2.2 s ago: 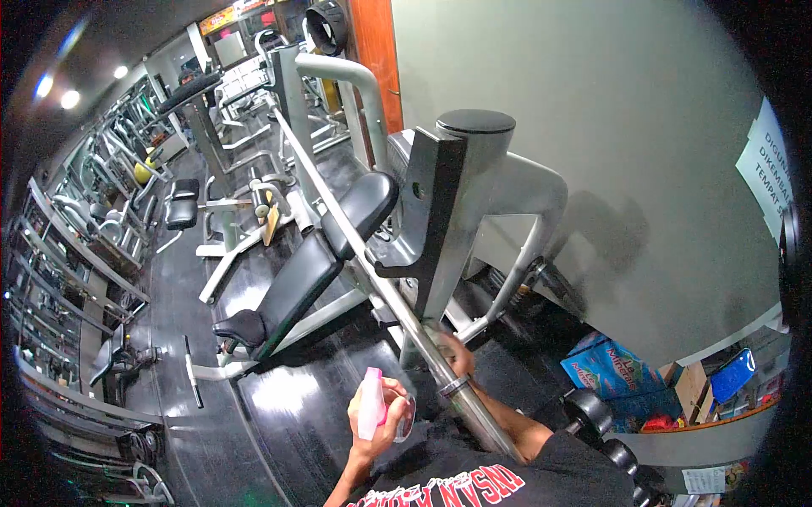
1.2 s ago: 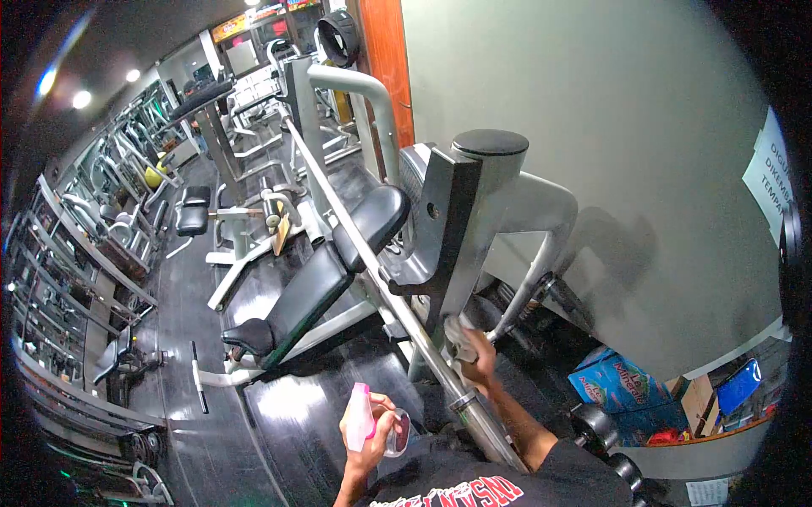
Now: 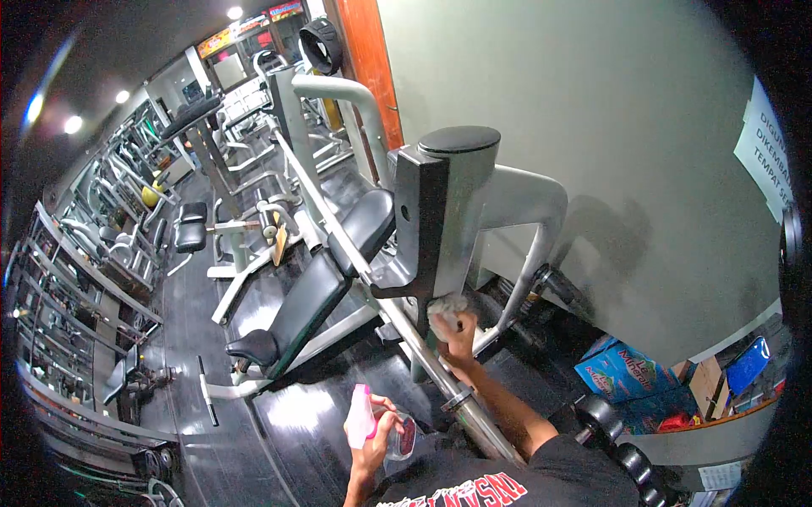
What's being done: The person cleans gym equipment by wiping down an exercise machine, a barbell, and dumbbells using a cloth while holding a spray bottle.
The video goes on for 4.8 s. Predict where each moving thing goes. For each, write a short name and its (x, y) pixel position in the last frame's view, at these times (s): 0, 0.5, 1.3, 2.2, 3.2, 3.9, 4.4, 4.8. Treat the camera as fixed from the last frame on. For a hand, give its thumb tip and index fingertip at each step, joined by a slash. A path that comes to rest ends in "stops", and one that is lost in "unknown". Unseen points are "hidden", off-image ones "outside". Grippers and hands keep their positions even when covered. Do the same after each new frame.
pink spray bottle: (370, 422) (376, 427) (374, 424) (355, 412) (367, 398) (381, 406) (386, 410) (386, 420)
off-white cleaning cloth: (447, 313) (486, 297) (481, 265) (487, 298) (386, 463) (430, 466) (437, 438) (448, 381)
left hand: (391, 410)/(382, 398) (396, 416)/(388, 404) (396, 412)/(387, 400) (369, 411)/(367, 395) (381, 402)/(377, 399) (395, 408)/(392, 407) (400, 411)/(397, 409) (400, 421)/(396, 419)
right hand: (445, 335)/(435, 313) (476, 314)/(485, 291) (482, 258)/(483, 236) (502, 278)/(493, 271) (406, 467)/(399, 454) (447, 468)/(445, 458) (456, 441)/(451, 428) (459, 378)/(470, 368)

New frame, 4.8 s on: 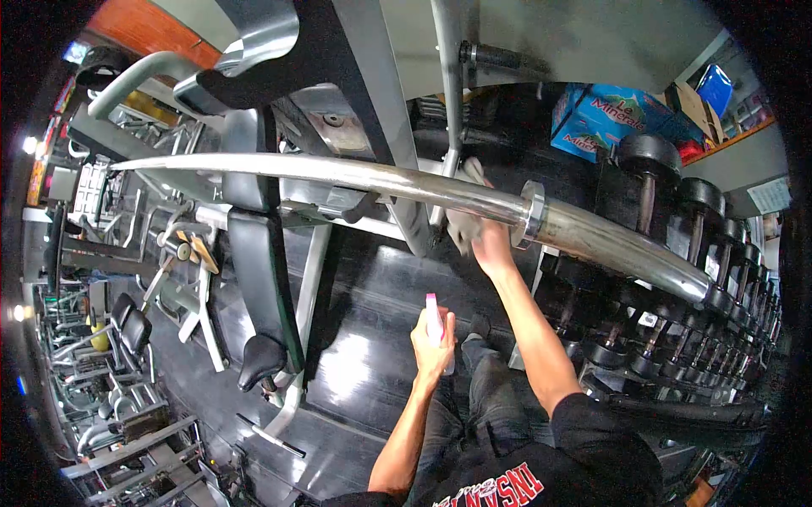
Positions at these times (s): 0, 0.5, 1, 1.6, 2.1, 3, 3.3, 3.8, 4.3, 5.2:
pink spray bottle: (435, 322) (396, 355) (395, 354) (395, 352) (396, 356) (397, 368) (402, 373) (383, 378) (396, 378) (405, 366)
off-white cleaning cloth: (466, 218) (426, 248) (425, 134) (426, 200) (413, 92) (424, 245) (386, 210) (440, 253) (412, 216) (419, 252)
left hand: (452, 310)/(446, 311) (415, 346)/(410, 345) (411, 344)/(406, 340) (413, 343)/(408, 341) (413, 343)/(407, 339) (414, 360)/(409, 355) (418, 367)/(413, 362) (400, 371)/(396, 366) (413, 368)/(410, 365) (424, 353)/(421, 349)
right hand: (477, 203)/(478, 184) (429, 242)/(431, 219) (423, 164)/(425, 140) (425, 194)/(430, 170) (406, 87)/(388, 84) (425, 256)/(415, 237) (391, 230)/(369, 222) (444, 255)/(452, 238) (413, 233)/(417, 207) (412, 256)/(423, 236)

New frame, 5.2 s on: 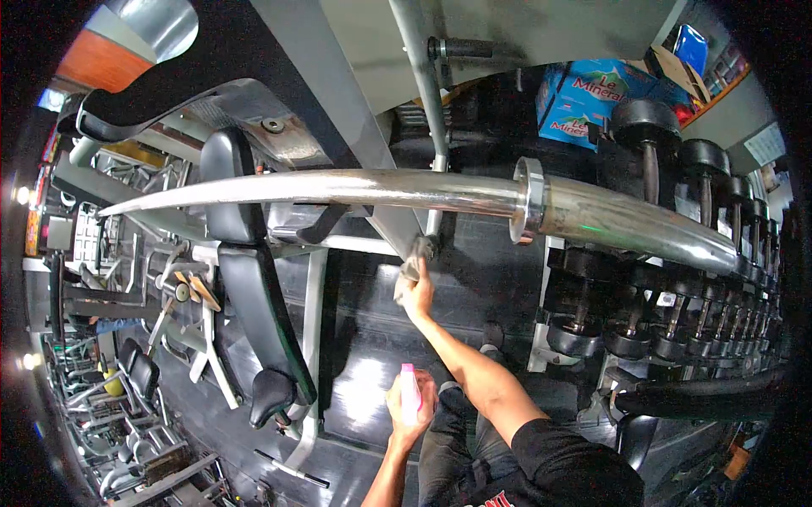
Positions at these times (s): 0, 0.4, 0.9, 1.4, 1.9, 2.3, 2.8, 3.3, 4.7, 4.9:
pink spray bottle: (410, 394) (408, 394) (415, 398) (409, 417) (391, 443) outside outside (473, 418) (450, 310) (412, 290)
off-white cleaning cloth: (414, 266) (389, 136) (411, 170) (424, 228) (398, 280) (501, 412) (579, 462) (628, 375) (563, 203) (649, 232)
left hand: (429, 378)/(425, 374) (425, 375)/(421, 374) (435, 377)/(430, 375) (425, 399)/(420, 397) (415, 432)/(410, 425) outside/(385, 503) outside (531, 419)/(525, 397) (514, 320)/(510, 312) (470, 295)/(465, 291)
right hand: (408, 272)/(416, 249) (394, 176)/(406, 144) (421, 179)/(415, 168) (425, 234)/(427, 217) (415, 269)/(413, 257) (540, 398)/(508, 377) (656, 452)/(617, 431) (690, 373)/(657, 336) (573, 260)/(595, 210) (661, 268)/(677, 241)

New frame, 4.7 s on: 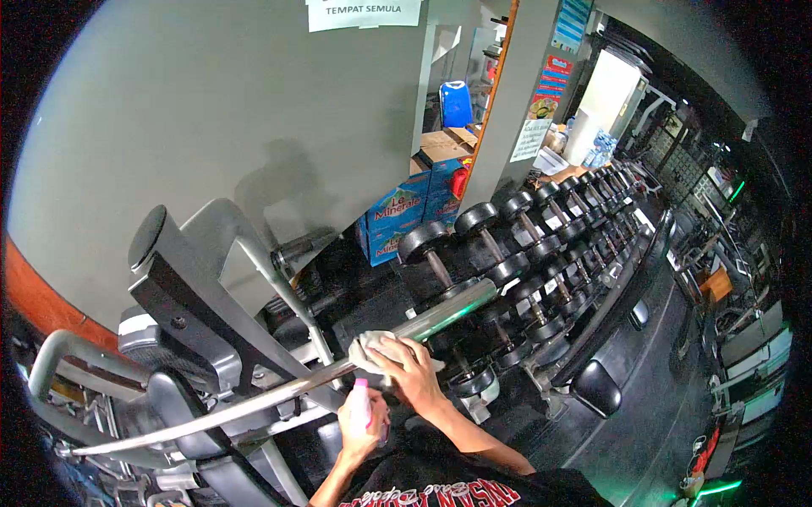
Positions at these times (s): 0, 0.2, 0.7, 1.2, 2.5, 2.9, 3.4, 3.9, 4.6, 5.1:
pink spray bottle: (362, 406) (347, 409) (337, 412) (341, 405) (331, 406) (324, 415) (324, 416) (329, 414) (323, 414) (331, 404)
off-white cleaning cloth: (376, 351) (419, 331) (391, 344) (374, 344) (374, 358) (440, 300) (482, 280) (462, 280) (490, 284) (369, 349)
left hand: (383, 396)/(380, 395) (366, 398)/(363, 398) (356, 397)/(356, 399) (359, 396)/(358, 396) (350, 397)/(346, 395) (342, 406)/(339, 404) (341, 408)/(338, 405) (350, 405)/(346, 401) (342, 403)/(337, 400) (349, 397)/(343, 393)
right hand: (393, 365)/(386, 347) (435, 338)/(433, 325) (414, 346)/(414, 333) (397, 353)/(388, 336) (402, 373)/(388, 352) (450, 324)/(448, 302) (484, 300)/(477, 276) (471, 294)/(467, 273) (487, 283)/(496, 274) (392, 370)/(376, 351)

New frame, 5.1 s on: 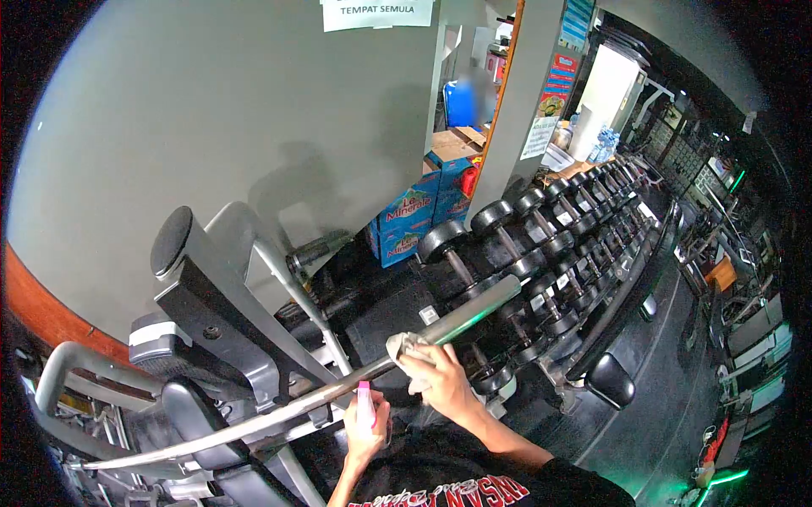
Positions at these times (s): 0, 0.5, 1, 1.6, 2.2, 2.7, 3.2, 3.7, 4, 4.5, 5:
pink spray bottle: (367, 407) (363, 411) (368, 409) (375, 405) (383, 405) (384, 410) (384, 409) (385, 414) (380, 421) (374, 424) (386, 425)
off-white cleaning cloth: (405, 349) (441, 319) (485, 290) (457, 312) (410, 346) (414, 344) (502, 268) (522, 273) (461, 302) (511, 280) (512, 288)
left hand: (385, 399)/(379, 395) (382, 403)/(378, 399) (388, 401)/(383, 398) (395, 398)/(391, 396) (402, 398)/(398, 391) (406, 404)/(402, 398) (403, 404)/(399, 397) (405, 411)/(399, 402) (400, 415)/(394, 407) (395, 419)/(389, 410) (408, 422)/(402, 412)
right hand: (428, 368)/(413, 350) (453, 345)/(442, 324) (490, 311)/(483, 289) (466, 336)/(463, 321) (435, 358)/(423, 346) (437, 357)/(430, 343) (505, 271)/(509, 250) (513, 275)/(530, 266) (475, 321)/(472, 299) (514, 304)/(513, 282) (513, 310)/(514, 294)

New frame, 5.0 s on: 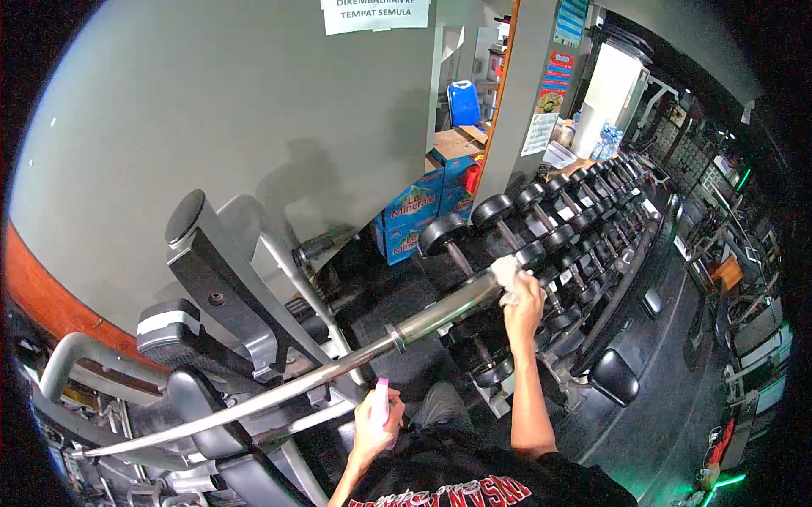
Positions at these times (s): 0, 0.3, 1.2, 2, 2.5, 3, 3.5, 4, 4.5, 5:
pink spray bottle: (381, 404) (375, 405) (353, 409) (362, 404) (364, 405) (373, 399) (375, 398) (368, 396) (366, 393) (356, 392)
off-white cleaning cloth: (506, 274) (404, 338) (459, 289) (496, 257) (508, 266) (416, 326) (401, 331) (399, 327) (497, 256) (509, 256)
left hand: (402, 402)/(396, 392) (396, 401)/(391, 393) (373, 404)/(368, 397) (384, 401)/(378, 392) (383, 400)/(378, 391) (393, 397)/(387, 388) (395, 395)/(391, 387) (387, 391)/(384, 385) (386, 386)/(382, 379) (376, 385)/(370, 377)
right hand: (508, 295)/(508, 279) (429, 351)/(420, 336) (463, 307)/(460, 291) (492, 256)/(502, 238) (504, 272)/(515, 260) (436, 339)/(430, 326) (415, 349)/(407, 336) (417, 343)/(408, 328) (499, 255)/(503, 239) (508, 263)/(515, 248)

